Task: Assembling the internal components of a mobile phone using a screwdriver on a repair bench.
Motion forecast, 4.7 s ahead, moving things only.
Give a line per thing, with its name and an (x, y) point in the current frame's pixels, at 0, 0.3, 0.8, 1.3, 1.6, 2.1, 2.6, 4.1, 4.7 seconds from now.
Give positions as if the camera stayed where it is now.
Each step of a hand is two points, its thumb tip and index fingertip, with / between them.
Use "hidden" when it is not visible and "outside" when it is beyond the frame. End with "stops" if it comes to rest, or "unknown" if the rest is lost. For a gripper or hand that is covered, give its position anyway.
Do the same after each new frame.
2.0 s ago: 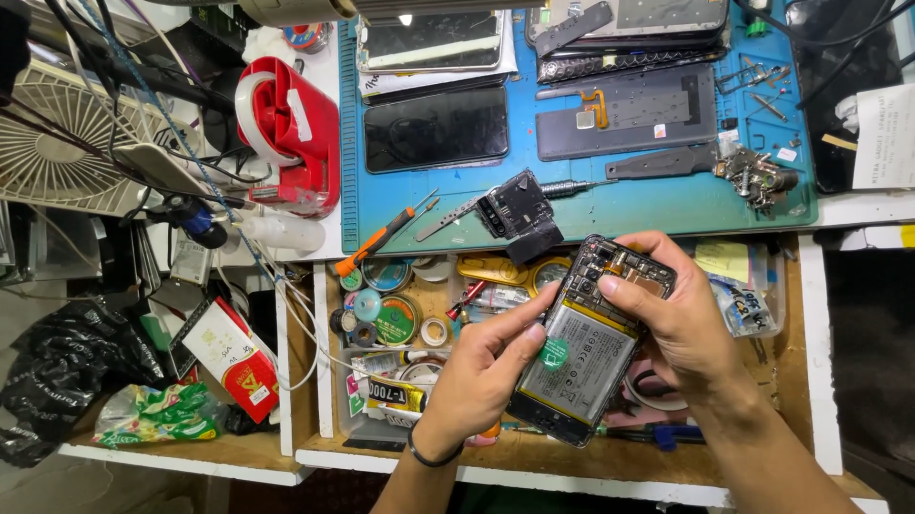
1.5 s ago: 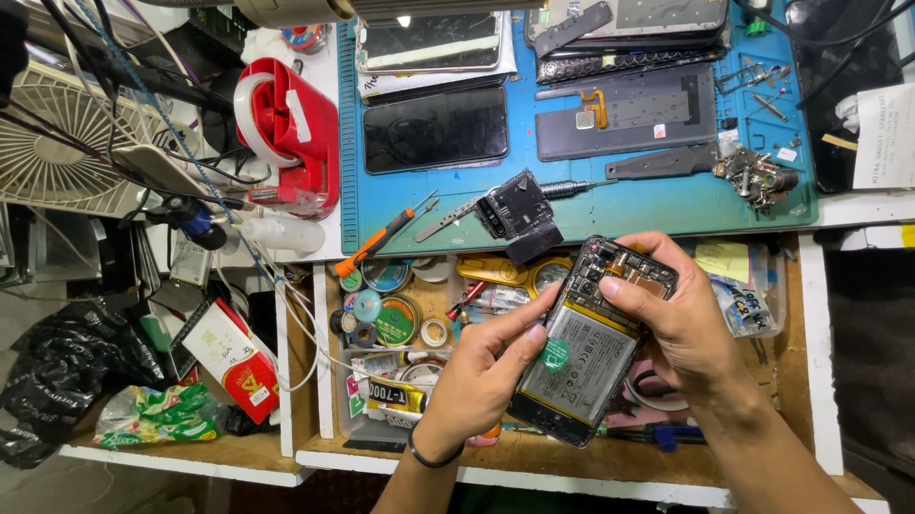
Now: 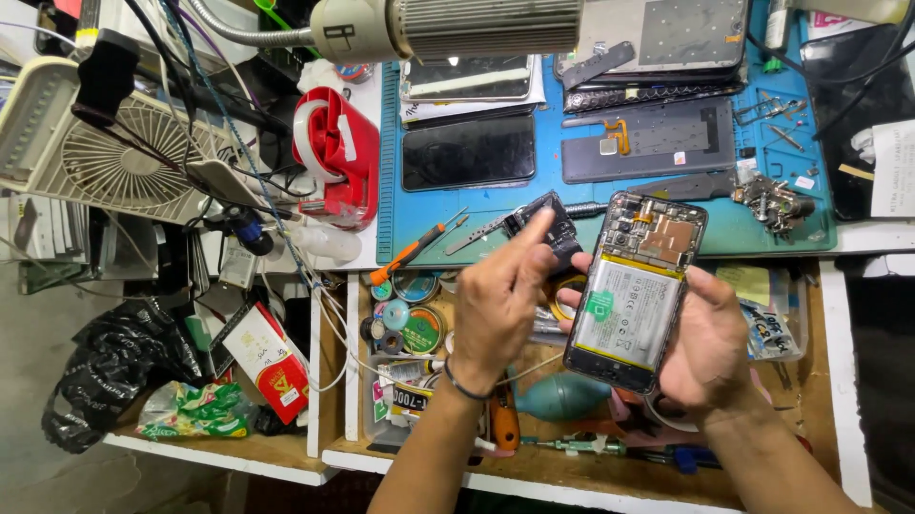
opened smartphone with exposed battery: (635, 293) (648, 287) (642, 293) (641, 292) (640, 293) (646, 291) (615, 315) (615, 327) (614, 328)
black motherboard cover plate: (552, 228) (552, 228) (552, 228) (554, 236) (555, 234) (523, 223) (605, 320) (619, 287) (618, 285)
left hand: (542, 260)/(545, 216) (547, 253)/(528, 183) (521, 253)/(514, 193) (520, 250)/(516, 220) (514, 246)/(515, 229) (483, 255)/(480, 239) (541, 301)/(557, 286) (589, 301)/(580, 250) (584, 299)/(578, 245)
right hand: (691, 271)/(597, 246) (708, 267)/(607, 241) (698, 269)/(603, 246) (699, 269)/(604, 245) (696, 269)/(601, 248) (694, 274)/(600, 253) (688, 305)/(591, 281) (660, 289)/(580, 280) (658, 289)/(578, 282)

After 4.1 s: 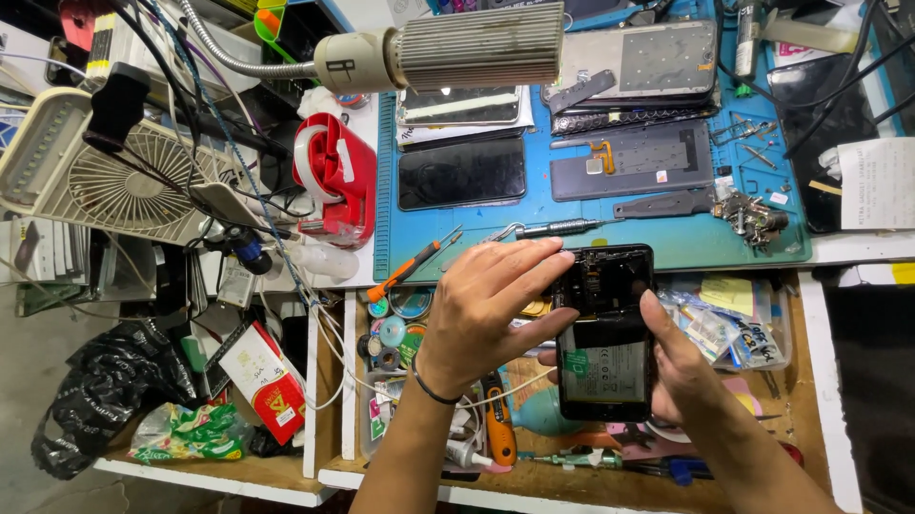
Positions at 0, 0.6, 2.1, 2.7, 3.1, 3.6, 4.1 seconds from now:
opened smartphone with exposed battery: (606, 334) (605, 335) (611, 353) (609, 354) (613, 348) (608, 348) (596, 363)
black motherboard cover plate: (606, 291) (604, 290) (605, 310) (600, 312) (609, 303) (602, 303) (585, 320)
left hand: (580, 308)/(570, 259) (576, 306)/(568, 255) (561, 312)/(571, 264) (561, 298)/(578, 265) (577, 315)/(577, 268) (568, 316)/(574, 273) (590, 302)/(601, 264)
right hand: (648, 296)/(573, 289) (645, 296)/(571, 291) (612, 298)/(588, 331) (607, 297)/(587, 335) (618, 291)/(592, 320) (610, 290)/(582, 322) (582, 315)/(569, 357)

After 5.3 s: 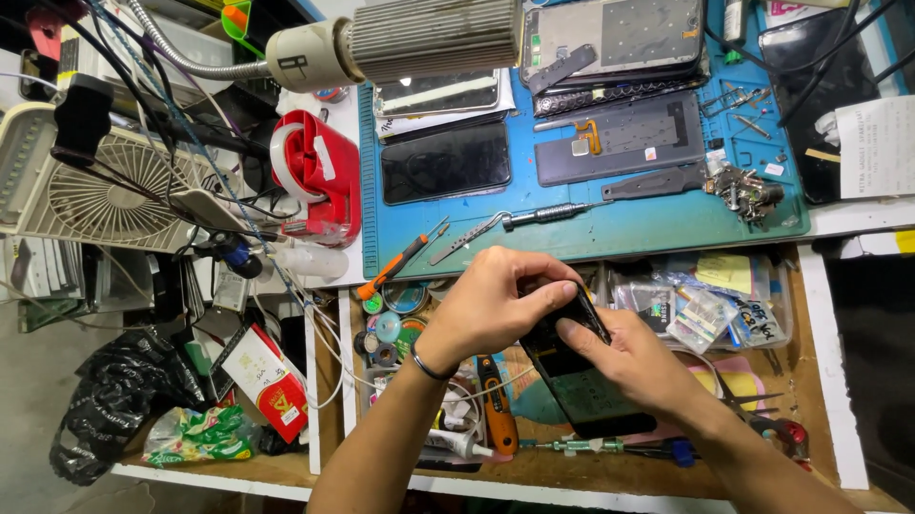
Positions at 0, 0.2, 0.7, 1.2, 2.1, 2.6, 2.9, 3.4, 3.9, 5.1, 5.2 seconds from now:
opened smartphone with exposed battery: (580, 360) (581, 358) (586, 359) (592, 360) (583, 366) (580, 354) (582, 336) (566, 332) (541, 354) stops
black motherboard cover plate: (563, 320) (564, 318) (569, 319) (576, 317) (564, 322) (564, 311) (577, 291) (568, 286) (556, 307) stops
left hand: (568, 294)/(578, 291) (572, 302)/(578, 292) (581, 302)/(587, 279) (588, 298)/(594, 267) (572, 303)/(588, 286) (577, 292)/(561, 214) (577, 299)/(525, 230) (580, 283)/(553, 222) (571, 314)/(550, 227) stops
right hand: (554, 324)/(569, 363) (560, 319)/(570, 356) (557, 315)/(562, 353) (571, 305)/(560, 348) (590, 321)/(559, 341) (598, 312)/(557, 308) (610, 301)/(576, 310) (591, 303)/(560, 264) (591, 323)/(602, 377) (593, 323)/(584, 375) (592, 322)/(584, 374)

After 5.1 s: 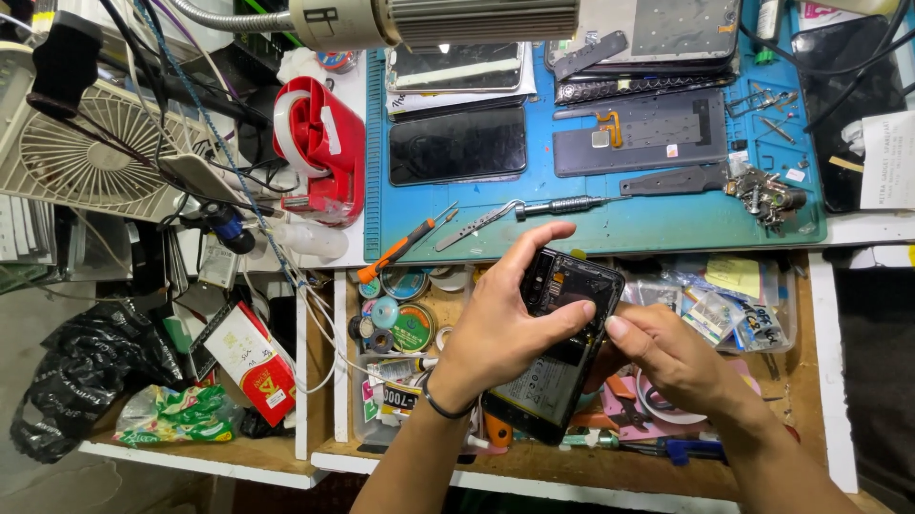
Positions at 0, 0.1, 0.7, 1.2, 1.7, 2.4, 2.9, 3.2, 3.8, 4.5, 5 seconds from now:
opened smartphone with exposed battery: (552, 346) (553, 346) (554, 346) (554, 343) (549, 344) (545, 351) (546, 354) (546, 350) (552, 333) (567, 337) (594, 322)
black motherboard cover plate: (572, 298) (573, 297) (574, 299) (574, 296) (568, 297) (568, 304) (571, 307) (569, 303) (572, 284) (564, 289) (590, 271)
left hand: (592, 307)/(574, 219) (591, 305)/(574, 218) (594, 312)/(576, 221) (595, 310)/(577, 223) (585, 308)/(572, 228) (587, 318)/(575, 245) (588, 314)/(578, 234) (588, 309)/(578, 232) (590, 297)/(575, 222) (559, 309)/(500, 220) (582, 404)/(575, 324)
right hand: (608, 318)/(593, 370) (608, 317)/(593, 369) (605, 324)/(588, 383) (610, 320)/(590, 371) (601, 313)/(602, 361) (598, 321)/(602, 356) (606, 326)/(597, 366) (604, 323)/(599, 364) (625, 289)/(568, 306) (581, 296)/(565, 295) (613, 271)/(595, 277)

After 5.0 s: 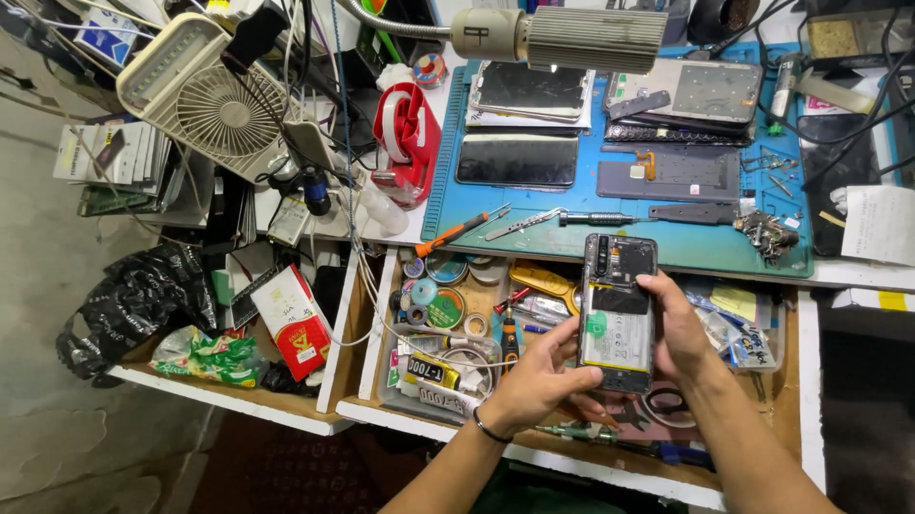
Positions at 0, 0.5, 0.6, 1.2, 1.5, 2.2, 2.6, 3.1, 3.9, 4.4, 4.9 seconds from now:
opened smartphone with exposed battery: (618, 313) (697, 288) (730, 283) (710, 289) (695, 295) (687, 288) (685, 287) (671, 290) (647, 304) (646, 308) (644, 314)
black motherboard cover plate: (620, 270) (709, 245) (746, 240) (726, 245) (707, 248) (697, 245) (694, 244) (679, 248) (652, 260) (647, 264) (643, 269)
black and silver precision screwdriver: (598, 218) (598, 218) (598, 218) (602, 212) (551, 211) (613, 202) (604, 202) (559, 209) (591, 237) (600, 256) (603, 254)
metal tweezers: (522, 224) (522, 224) (522, 224) (499, 230) (507, 225) (533, 205) stops
left hand: (602, 373)/(600, 314) (569, 310)/(583, 283) (507, 263)/(536, 236) (587, 201)/(585, 209) (549, 213)/(561, 209) (613, 214)/(619, 166) (602, 210)/(601, 170) (559, 214)/(531, 174) (592, 241)/(562, 203) (604, 264)/(574, 227) (606, 263)/(579, 226)
right hand: (638, 274)/(622, 279) (728, 253)/(677, 226) (766, 248)/(708, 218) (733, 254)/(777, 196) (725, 267)/(719, 246) (711, 260)/(686, 266) (701, 259)/(673, 265) (689, 255)/(665, 263) (639, 272)/(629, 264) (654, 267)/(629, 275) (654, 271)/(632, 283)

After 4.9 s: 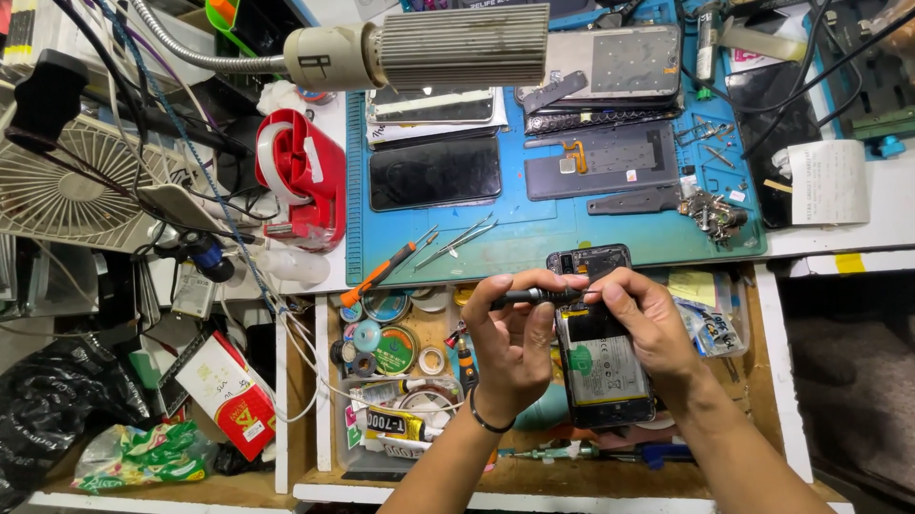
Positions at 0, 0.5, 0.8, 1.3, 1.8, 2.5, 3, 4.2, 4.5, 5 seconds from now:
opened smartphone with exposed battery: (600, 337) (600, 336) (590, 329) (585, 334) (583, 335) (582, 342) (582, 341) (566, 329) stops
black motherboard cover plate: (590, 286) (590, 285) (589, 284) (582, 289) (580, 290) (576, 298) (577, 297) (561, 285) stops
black and silver precision screwdriver: (539, 296) (513, 292) (522, 319) (548, 326) (495, 308) (501, 289) (503, 287) (522, 247) (518, 240) (520, 237)
left hand: (545, 305)/(504, 272) (519, 302)/(474, 266) (525, 334)/(499, 314) (543, 344)/(537, 323) (499, 322)/(468, 303) (508, 294)/(486, 274) (510, 292)/(494, 270) (527, 246)/(545, 221) (529, 234)/(520, 201) (519, 243)/(537, 205)
right hand: (603, 287)/(583, 303) (621, 284)/(576, 268) (595, 311)/(590, 233) (590, 317)/(592, 232) (587, 318)/(596, 229) (587, 330)/(591, 239) (588, 332)/(592, 241) (568, 309)/(577, 230) (580, 308)/(588, 229) (567, 309)/(575, 226)

